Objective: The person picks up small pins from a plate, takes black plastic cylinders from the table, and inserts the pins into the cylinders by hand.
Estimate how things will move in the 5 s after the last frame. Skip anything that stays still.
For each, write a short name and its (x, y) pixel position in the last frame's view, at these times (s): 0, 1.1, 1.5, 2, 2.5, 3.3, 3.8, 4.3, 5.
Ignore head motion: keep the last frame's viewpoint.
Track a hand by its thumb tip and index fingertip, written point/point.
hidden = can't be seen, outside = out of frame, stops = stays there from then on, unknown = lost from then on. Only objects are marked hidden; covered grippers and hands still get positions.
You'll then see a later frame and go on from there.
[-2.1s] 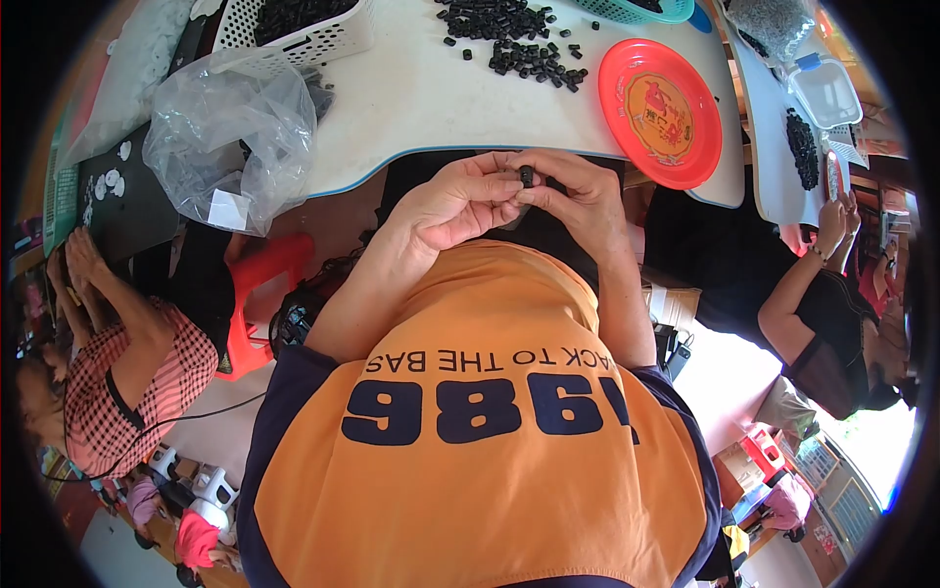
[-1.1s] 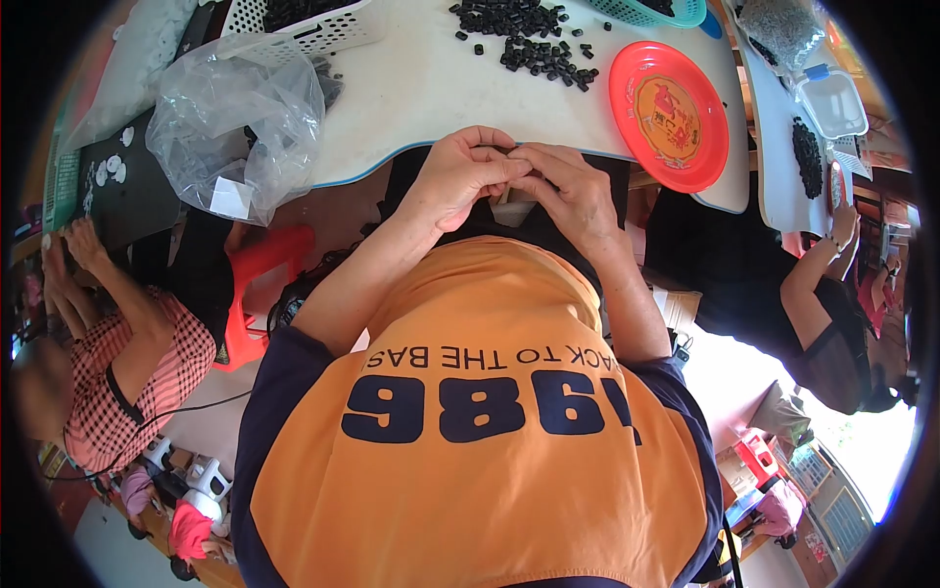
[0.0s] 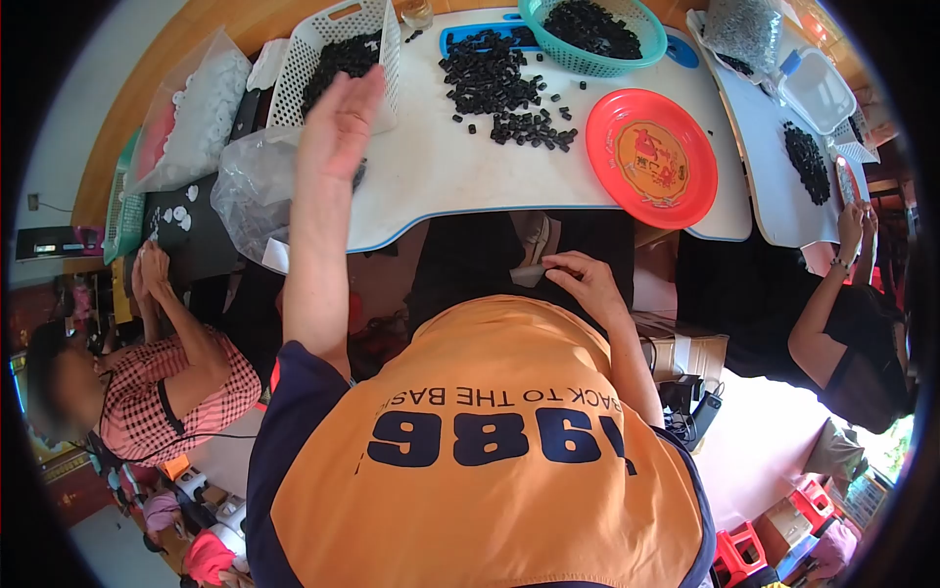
black plastic cylinder: (472, 128) (467, 130) (466, 130) (445, 142) (540, 186) (518, 201) (519, 211) (472, 197) (446, 166)
small metal pin: hidden hidden hidden hidden (549, 175) (510, 206) hidden hidden hidden
left hand: (338, 94)/(353, 91) (476, 145)/(475, 139) (473, 147)/(474, 141) (432, 162)/(432, 155) (514, 202)/(521, 187) (493, 217)/(501, 204) (493, 222)/(503, 212) (452, 210)/(463, 204) (431, 182)/(437, 174)
right hand: (548, 284)/(545, 270) (683, 195)/(685, 190) (681, 201)/(683, 196) (682, 189)/(685, 184) (555, 195)/(555, 183) (523, 221)/(522, 208) (514, 222)/(511, 201) (500, 196)/(509, 159) (522, 137)/(523, 130)

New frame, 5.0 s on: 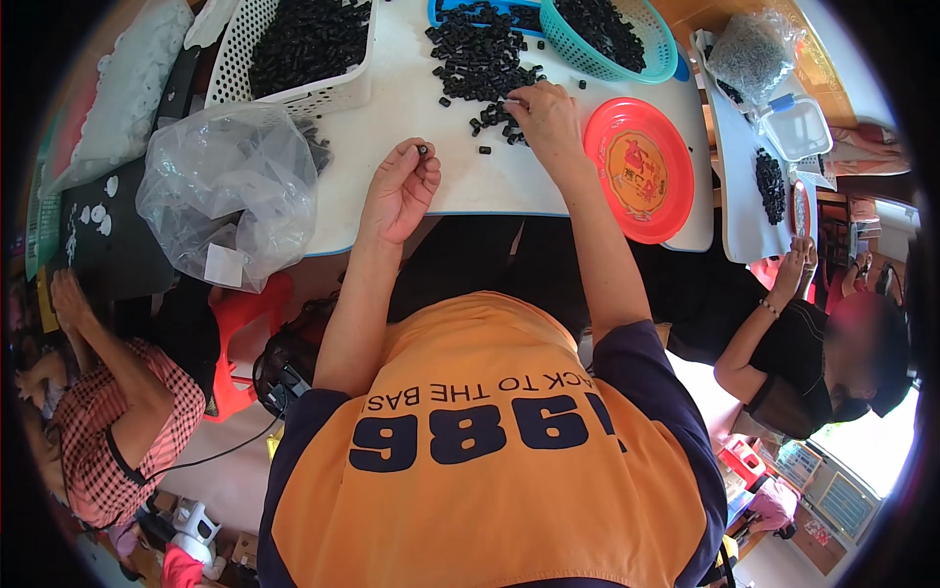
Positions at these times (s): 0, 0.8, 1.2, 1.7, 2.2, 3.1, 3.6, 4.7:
black plastic cylinder: (423, 148) (446, 154) (439, 156) (468, 168) (477, 179) (485, 204) (494, 208) (498, 223)
small black plastic insert: hidden (513, 102) (510, 95) (481, 165) (485, 179) hidden hidden hidden
left hand: (406, 168)/(415, 159) (427, 174)/(435, 166) (423, 175)/(430, 167) (443, 186)/(453, 180) (452, 195)/(462, 185) (463, 222)/(467, 201) (472, 227)/(474, 215) (482, 244)/(486, 227)
right hand: (507, 123)/(508, 114) (515, 130)/(515, 118) (515, 125)/(512, 117) (486, 189)/(481, 176) (484, 208)/(487, 190) (476, 243)/(470, 208) (483, 244)/(477, 216) (493, 259)/(490, 235)

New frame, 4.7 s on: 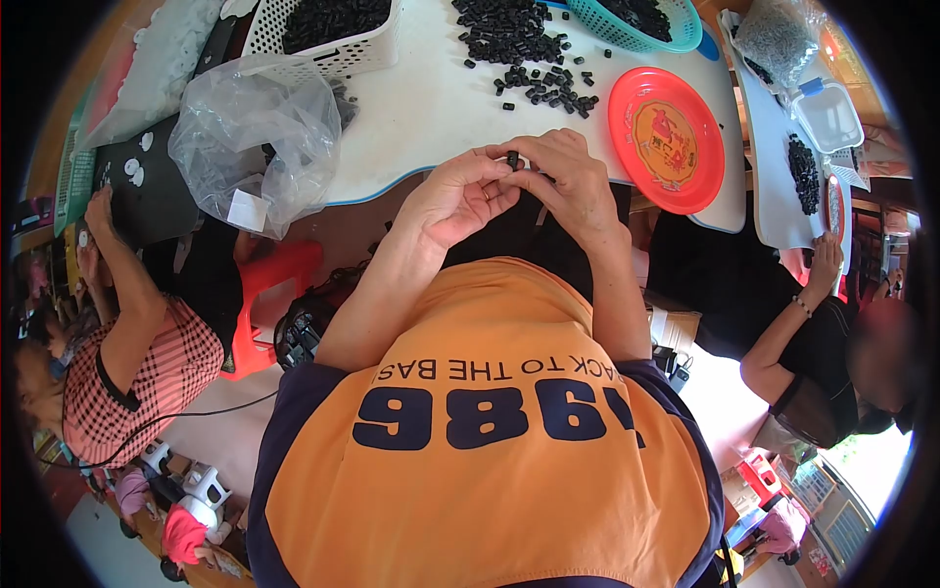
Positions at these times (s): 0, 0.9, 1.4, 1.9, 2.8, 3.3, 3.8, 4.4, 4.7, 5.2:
black plastic cylinder: (508, 106) (508, 106) (508, 106) (522, 124) (548, 159) (574, 147) (571, 147) (526, 162) (494, 141) (463, 148)
left hand: (496, 180)/(502, 166) (483, 161)/(493, 155) (455, 54)/(464, 49) (515, 120)/(516, 111) (528, 167)/(532, 156) (550, 156)/(559, 146) (542, 160)/(552, 146) (505, 170)/(520, 161) (474, 154)/(485, 148) (443, 163)/(456, 156)
right hand: (505, 193)/(503, 168) (496, 197)/(500, 144) (597, 190)/(602, 166) (706, 209)/(705, 199) (660, 160)/(664, 159) (672, 157)/(674, 148) (585, 170)/(590, 138) (531, 179)/(519, 148) (518, 63)/(522, 44) (486, 111)/(490, 71)

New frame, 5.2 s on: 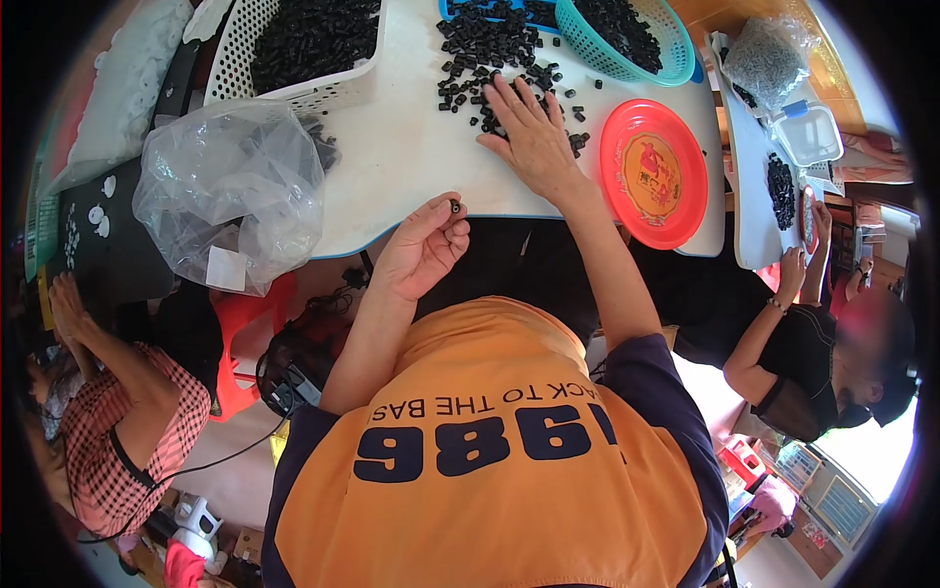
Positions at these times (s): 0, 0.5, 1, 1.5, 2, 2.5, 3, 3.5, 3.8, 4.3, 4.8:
black plastic cylinder: (455, 206) (449, 210) (445, 220) (515, 291) (522, 342) (511, 341) (512, 338) (518, 349) (510, 357) (533, 318) (511, 208)
small black plastic insert: hidden (472, 122) (482, 148) (513, 267) hidden hidden hidden hidden hidden hidden hidden
left hand: (435, 223)/(448, 213) (429, 228)/(441, 218) (423, 231)/(433, 220) (474, 282)/(480, 264) (481, 322)/(486, 304) (487, 325)/(488, 297) (484, 330)/(495, 307) (489, 339)/(497, 324) (484, 346)/(492, 329) (499, 317)/(507, 304) (453, 214)/(465, 199)
right hand: (475, 156)/(479, 111) (484, 145)/(480, 134) (481, 177)/(483, 163) (506, 295)/(507, 275) (498, 338)/(503, 317) (491, 348)/(488, 320) (494, 348)/(495, 321) (498, 361)/(498, 333) (497, 368)/(497, 342) (511, 333)/(511, 309) (574, 286)/(578, 232)

